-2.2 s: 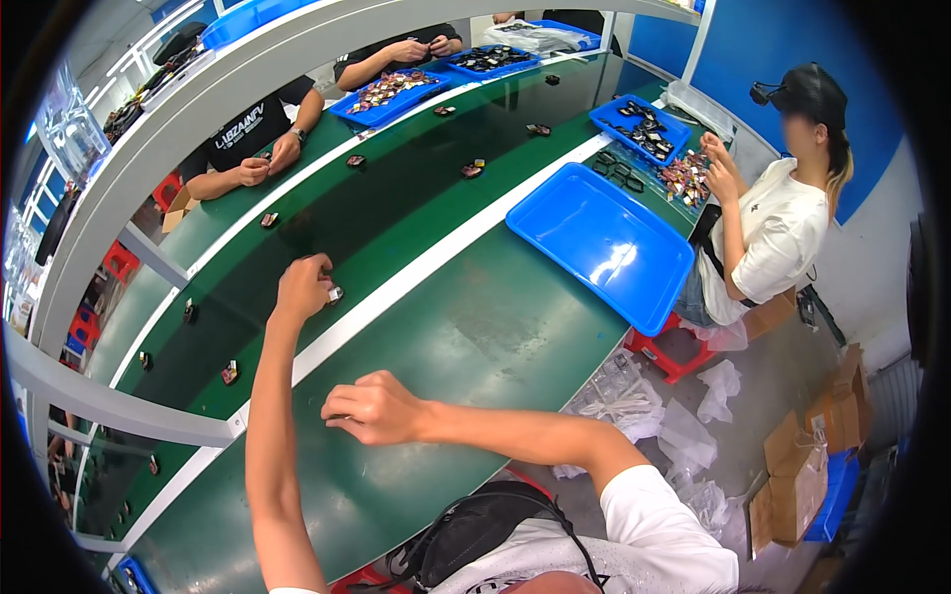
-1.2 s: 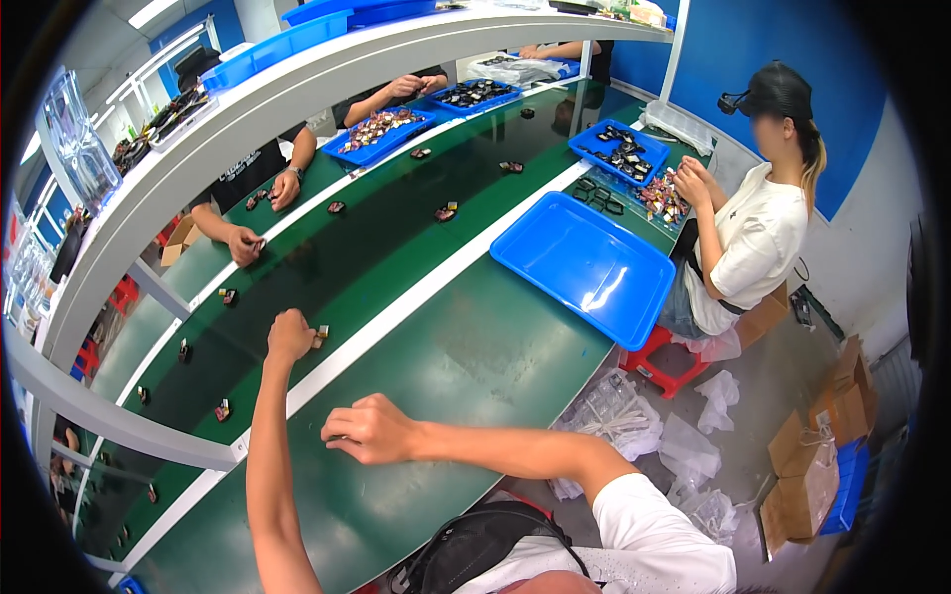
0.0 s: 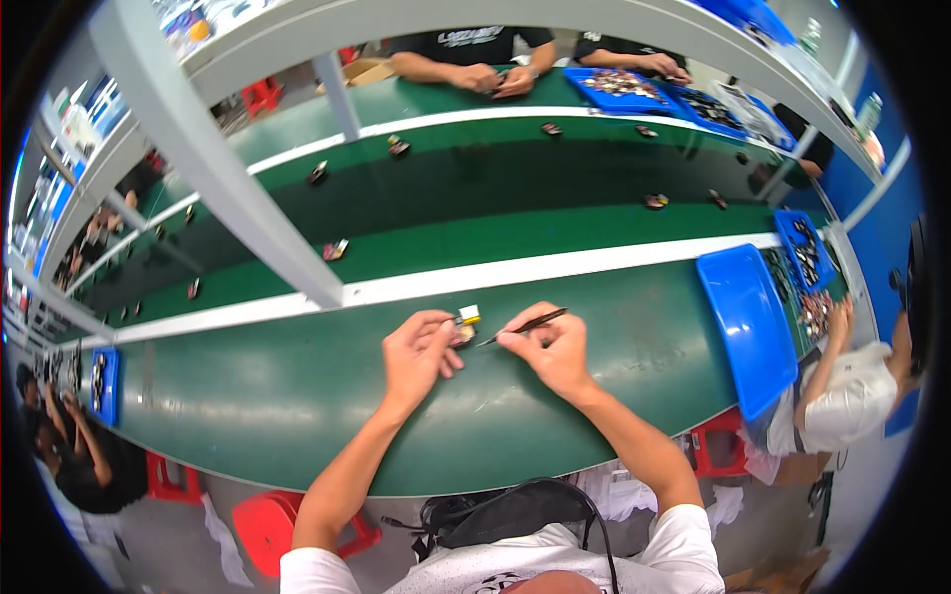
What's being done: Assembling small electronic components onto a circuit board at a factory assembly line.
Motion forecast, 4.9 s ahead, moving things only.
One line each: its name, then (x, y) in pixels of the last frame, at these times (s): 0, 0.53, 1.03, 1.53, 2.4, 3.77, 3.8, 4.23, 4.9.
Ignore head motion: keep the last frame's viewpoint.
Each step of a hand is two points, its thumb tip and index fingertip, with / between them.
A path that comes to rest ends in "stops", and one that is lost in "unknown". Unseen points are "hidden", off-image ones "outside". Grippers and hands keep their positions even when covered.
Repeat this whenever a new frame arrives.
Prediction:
black tweezers: (528, 325) (524, 334) (529, 329) (525, 328) (532, 346) (518, 353) (520, 354) (506, 367) (505, 336)
small black circuit module with battery: (464, 328) (478, 341) (482, 344) (485, 345) (491, 344) (483, 348) (484, 348) (468, 348) (433, 332)
left hand: (450, 326)/(452, 318) (469, 340)/(469, 331) (473, 345)/(473, 332) (474, 347)/(475, 331) (472, 338)/(484, 327) (480, 345)/(484, 330) (480, 347)/(483, 332) (469, 347)/(470, 335) (456, 342)/(457, 329)
right hand: (502, 337)/(511, 331) (504, 344)/(510, 336) (505, 342)/(510, 336) (505, 340)/(509, 331) (505, 354)/(512, 345) (500, 357)/(502, 350) (498, 358)/(499, 352) (490, 367)/(491, 365) (481, 363)/(485, 363)

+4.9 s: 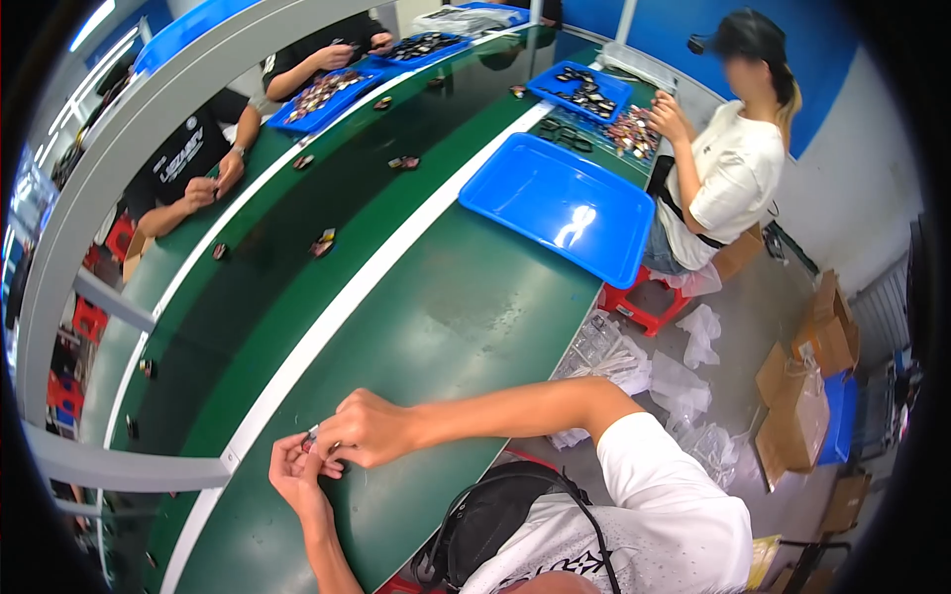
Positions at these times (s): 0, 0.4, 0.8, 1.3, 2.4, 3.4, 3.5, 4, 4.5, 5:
black tweezers: (330, 421) (316, 408) (320, 414) (334, 417) (342, 399) (348, 399) (350, 391) stops
small black circuit module with battery: (309, 440) (233, 386) (192, 371) (212, 395) stops
small black circuit module with battery: (322, 244) (322, 244) (322, 244) (305, 264) (282, 445) stops
left hand: (314, 446)/(307, 435) (235, 390)/(229, 386) (205, 360)/(201, 358) (312, 260)/(304, 269) (304, 421)/(303, 414) (319, 422)/(314, 417) (320, 421)/(316, 416) (315, 422)/(312, 412) stops
right hand: (334, 454)/(333, 454) (313, 422)/(312, 414) (320, 421)/(318, 415) (331, 422)/(328, 416) (336, 423)/(334, 413) (339, 417)/(338, 406) (341, 413)/(340, 403) (344, 413)/(342, 401) (342, 400)/(340, 389) (343, 408)/(340, 398)

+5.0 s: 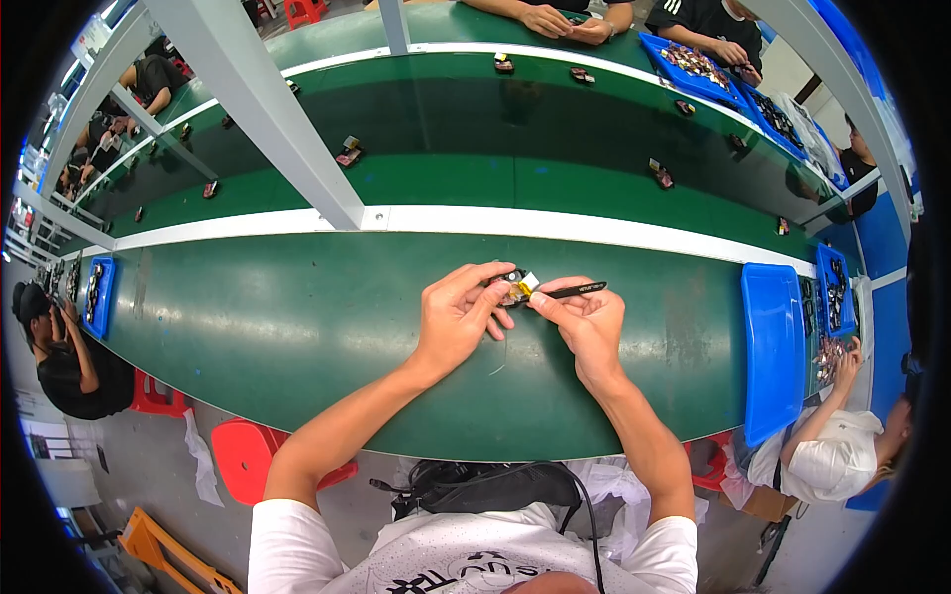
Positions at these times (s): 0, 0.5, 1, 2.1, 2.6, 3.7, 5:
black tweezers: (565, 291) (568, 291) (566, 294) (565, 307) (563, 311) (556, 313) (548, 305)
small black circuit module with battery: (516, 290) (515, 289) (516, 291) (517, 297) (518, 298) (513, 294) (501, 247)
left hand: (503, 285)/(511, 267) (501, 283)/(511, 267) (506, 287)/(516, 272) (501, 282)/(511, 279) (502, 284)/(512, 281) (500, 280)/(508, 276) (485, 235)/(484, 229)

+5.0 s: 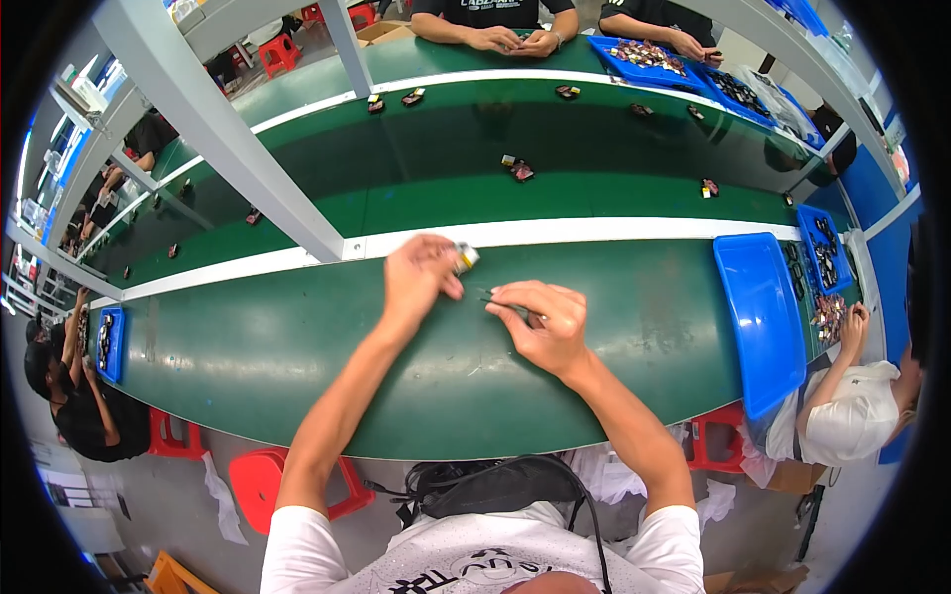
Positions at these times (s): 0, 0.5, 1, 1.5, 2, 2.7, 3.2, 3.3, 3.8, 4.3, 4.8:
black tweezers: (513, 306) (510, 301) (502, 308) (518, 283) (531, 290) (531, 294) (533, 292) (533, 292) (534, 296) stops
small black circuit module with battery: (461, 258) (376, 196) stops
small black circuit module with battery: (519, 169) (519, 169) (508, 167) (481, 273) (462, 294) (460, 293) (462, 294) (461, 294) (472, 294) stops
left hand: (453, 252)/(452, 247) (456, 166)/(445, 176) (497, 175)/(478, 176) (451, 256)/(452, 256) (463, 292)/(466, 288) (469, 296)/(472, 285) (473, 298)/(477, 286) (474, 298)/(478, 285) (472, 293)/(483, 285) stops

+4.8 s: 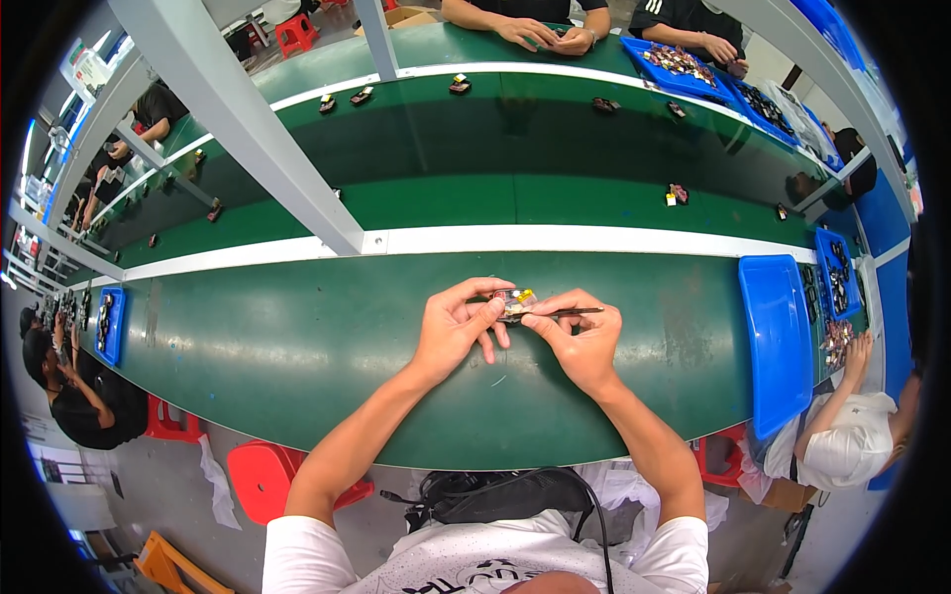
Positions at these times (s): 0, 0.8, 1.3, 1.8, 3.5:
black tweezers: (559, 312) (551, 314) (543, 327) (546, 332) (522, 319)
small black circuit module with battery: (514, 304) (511, 311) (508, 310) (509, 311) (395, 183)
small black circuit module with battery: (678, 195) (678, 195) (678, 195) (678, 195) (625, 189)
left hand: (501, 300)/(512, 286) (497, 303)/(504, 295) (495, 302)/(502, 292) (503, 309)/(508, 294) (608, 189)/(615, 176)
right hand: (529, 315)/(537, 309) (525, 319)/(532, 312) (520, 328)/(528, 322) (524, 328)/(526, 328) (511, 315)/(518, 312)

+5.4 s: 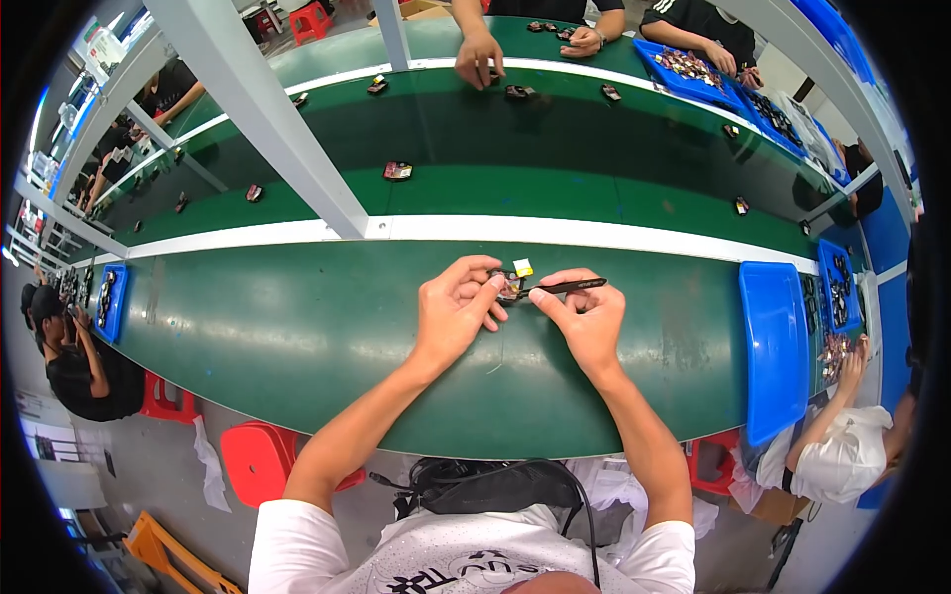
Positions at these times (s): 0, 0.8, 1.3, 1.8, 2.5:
black tweezers: (562, 287) (568, 286) (569, 301) stops

